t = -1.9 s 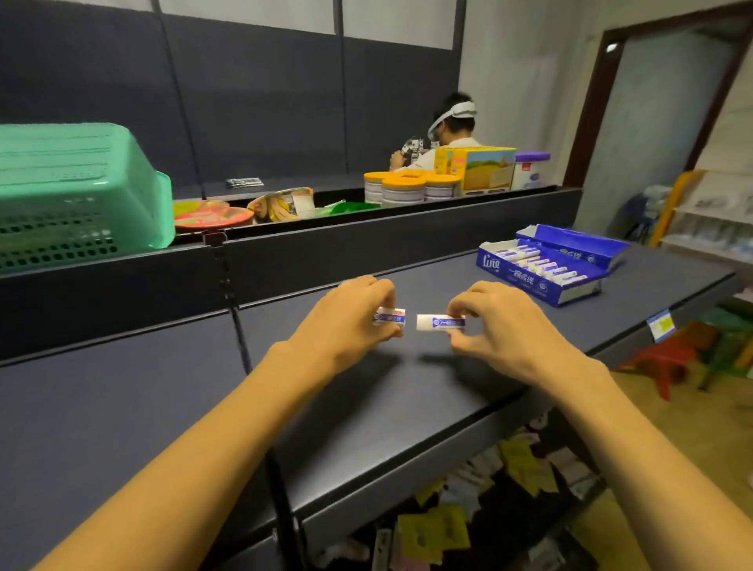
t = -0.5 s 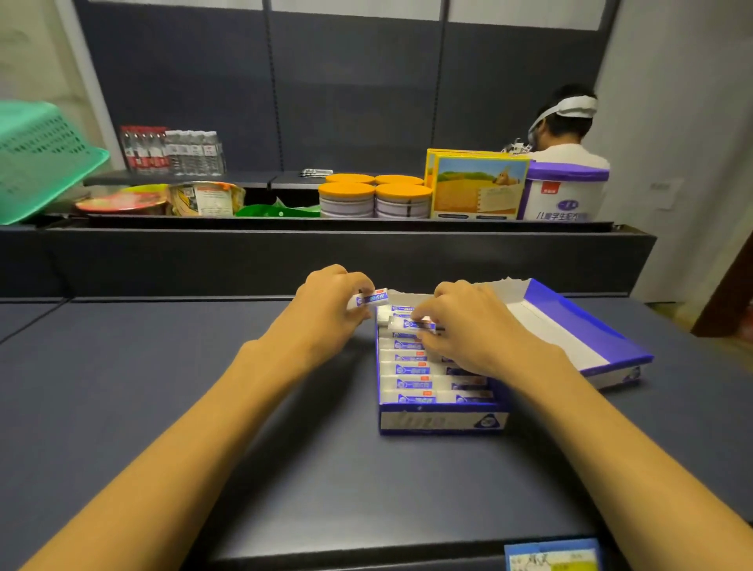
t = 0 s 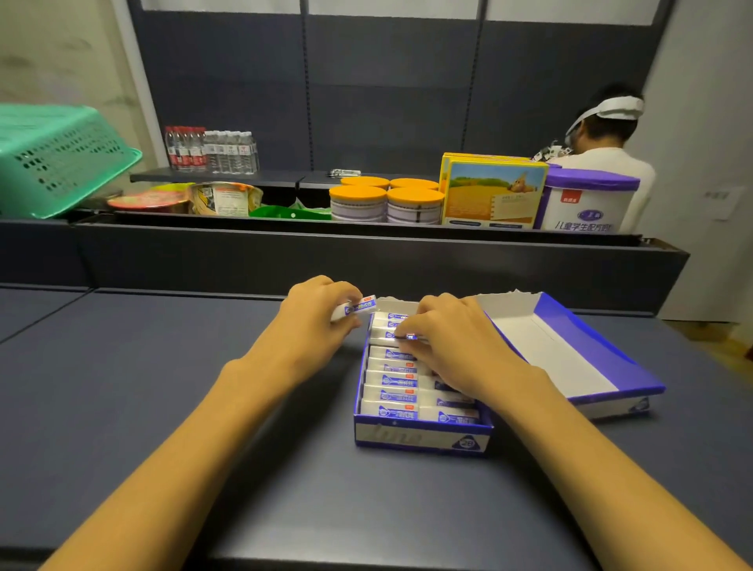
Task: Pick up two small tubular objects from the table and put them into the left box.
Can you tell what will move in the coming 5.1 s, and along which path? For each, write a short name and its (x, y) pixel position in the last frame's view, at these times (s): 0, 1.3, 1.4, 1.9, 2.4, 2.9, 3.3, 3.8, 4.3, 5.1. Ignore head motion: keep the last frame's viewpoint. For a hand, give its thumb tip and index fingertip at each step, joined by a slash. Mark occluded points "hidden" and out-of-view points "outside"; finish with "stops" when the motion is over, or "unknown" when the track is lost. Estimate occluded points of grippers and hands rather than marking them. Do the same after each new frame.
white glue stick with blue label: (354, 308) (444, 334) (445, 335) (442, 335) (446, 343) (446, 343) hidden hidden hidden hidden
left hand: (361, 316)/(362, 296) (455, 345)/(455, 321) (456, 345)/(455, 322) (450, 337)/(449, 318) (328, 333)/(329, 327) (119, 402)/(133, 385) outside outside outside outside
right hand: (390, 343)/(387, 321) (486, 298)/(492, 287) (487, 299)/(493, 289) (483, 300)/(490, 288) (450, 296)/(449, 278) (194, 366)/(185, 339) outside outside outside outside

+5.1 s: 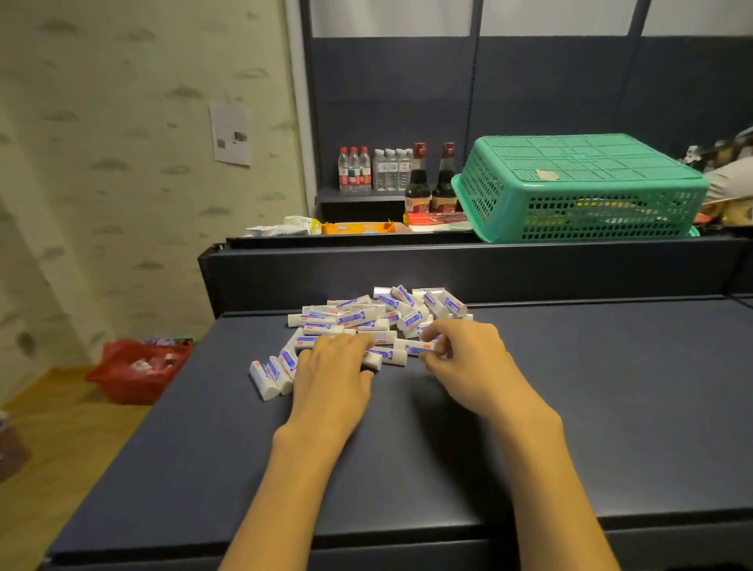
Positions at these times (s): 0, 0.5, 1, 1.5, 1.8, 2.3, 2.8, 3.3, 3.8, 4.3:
white glue stick with blue label: (368, 360) (374, 359) (388, 359) (481, 381) (592, 395) outside outside outside outside outside
white glue stick with blue label: (388, 354) (407, 349) (429, 365) (582, 375) (676, 405) outside outside outside outside outside
left hand: (372, 357)/(374, 327) (382, 352)/(374, 331) (399, 362)/(388, 329) (498, 411)/(511, 349) (657, 420)/(674, 397) outside outside outside outside outside
right hand: (425, 349)/(418, 334) (399, 354)/(399, 345) (434, 355)/(426, 351) (571, 389)/(585, 350) (719, 433)/(724, 401) outside outside outside outside outside

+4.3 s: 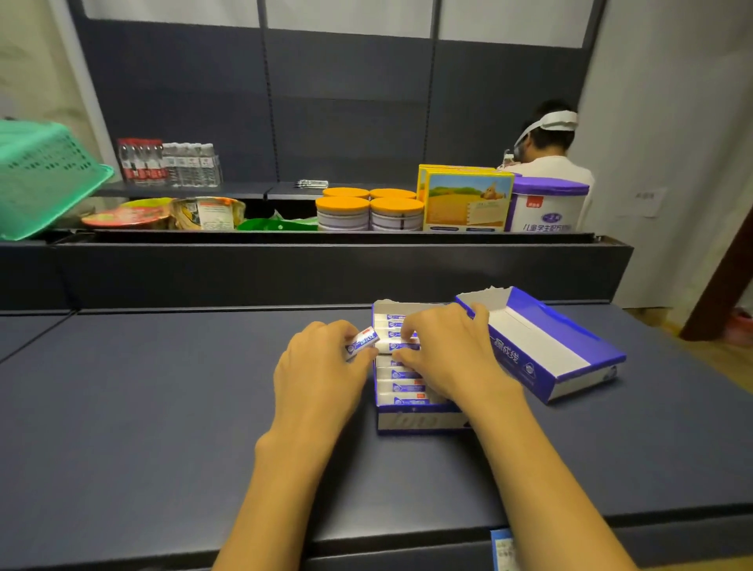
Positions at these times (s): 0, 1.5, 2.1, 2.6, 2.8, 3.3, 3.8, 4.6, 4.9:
white glue stick with blue label: (360, 343) (447, 325) (446, 345) (448, 348) (450, 347) (450, 347) hidden hidden hidden
left hand: (376, 337)/(355, 326) (450, 334)/(442, 314) (445, 347)/(438, 323) (444, 342)/(434, 326) (423, 329)/(421, 311) (264, 352)/(265, 341) outside outside outside
right hand: (389, 350)/(406, 327) (456, 313)/(464, 310) (461, 313)/(471, 306) (456, 317)/(464, 311) (455, 315)/(464, 309) (289, 316)/(292, 309) outside outside outside

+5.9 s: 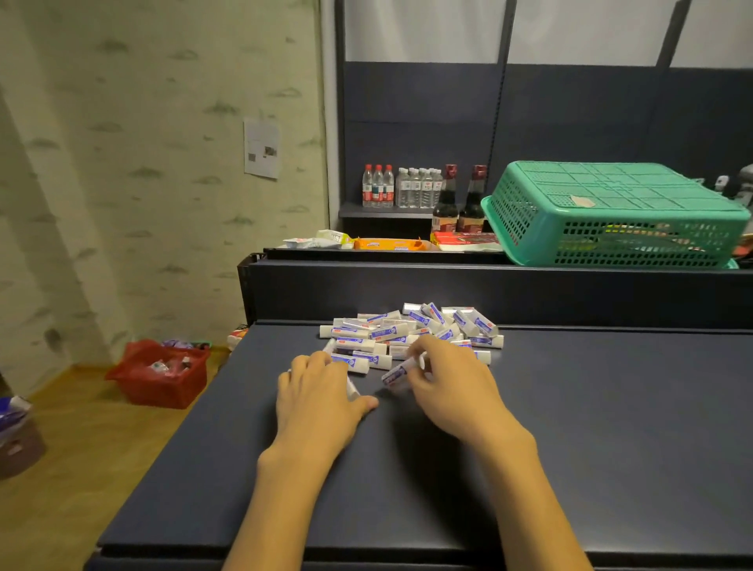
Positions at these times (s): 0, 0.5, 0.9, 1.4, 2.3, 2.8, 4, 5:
white glue stick with blue label: (351, 386) (404, 399) (438, 383) (595, 406) outside outside outside outside
white glue stick with blue label: (401, 371) (435, 369) (512, 388) (654, 416) outside outside outside outside
left hand: (379, 388)/(352, 365) (396, 390)/(410, 364) (419, 382)/(449, 346) (591, 399)/(603, 387) outside outside outside outside
right hand: (412, 357)/(408, 356) (446, 354)/(424, 336) (519, 379)/(515, 364) (643, 423)/(650, 385) outside outside outside outside

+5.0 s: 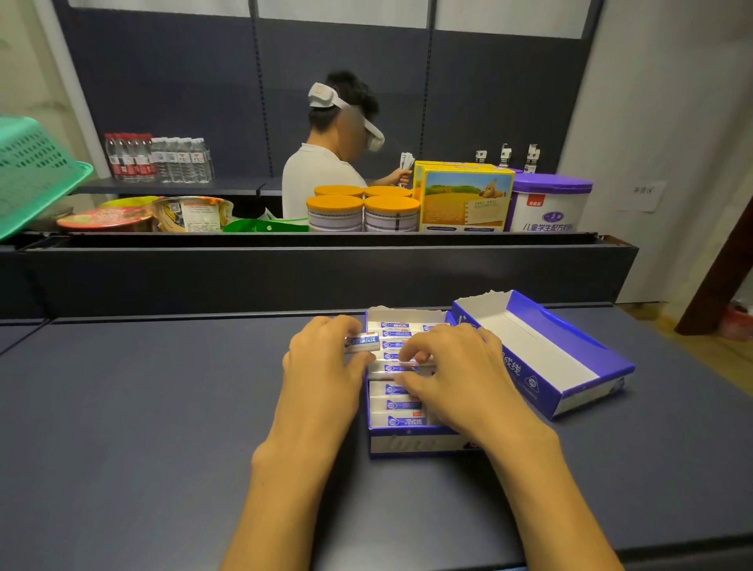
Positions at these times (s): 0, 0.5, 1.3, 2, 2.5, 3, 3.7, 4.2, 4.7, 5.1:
white glue stick with blue label: (361, 343) (427, 359) (448, 369) hidden hidden hidden hidden hidden hidden hidden
left hand: (369, 344)/(357, 319) (443, 350)/(434, 328) (462, 360)/(449, 337) (282, 381)/(285, 372) outside outside outside outside outside outside
right hand: (390, 365)/(396, 342) (466, 332)/(473, 321) (463, 341)/(473, 324) (342, 353)/(344, 341) outside outside outside outside outside outside

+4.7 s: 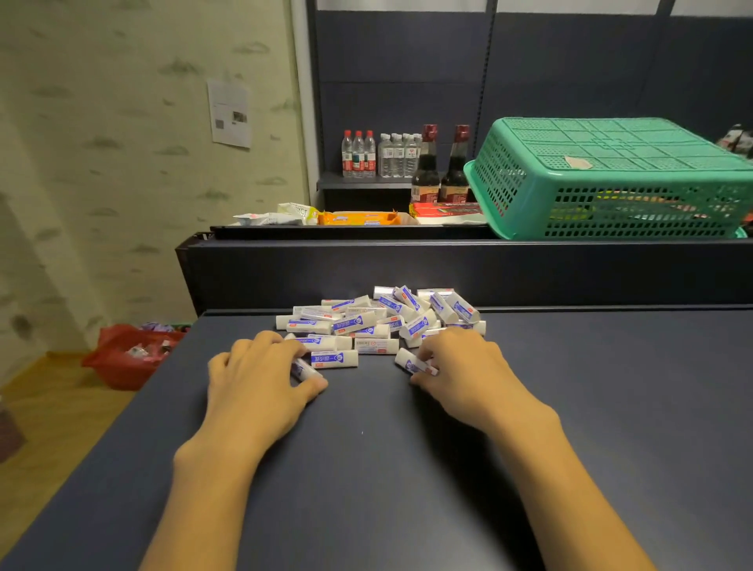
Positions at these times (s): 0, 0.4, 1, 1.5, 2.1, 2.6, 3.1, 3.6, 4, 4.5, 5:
white glue stick with blue label: (306, 372) (347, 364) (444, 389) (708, 453) outside outside outside outside outside outside outside
white glue stick with blue label: (415, 365) (422, 370) (519, 410) outside outside outside outside outside outside outside outside
left hand: (327, 364)/(313, 335) (363, 352)/(319, 367) (472, 376)/(472, 366) outside/(717, 448) outside outside outside outside outside outside outside
right hand: (410, 364)/(418, 353) (424, 364)/(423, 357) (518, 412)/(515, 395) outside outside outside outside outside outside outside outside

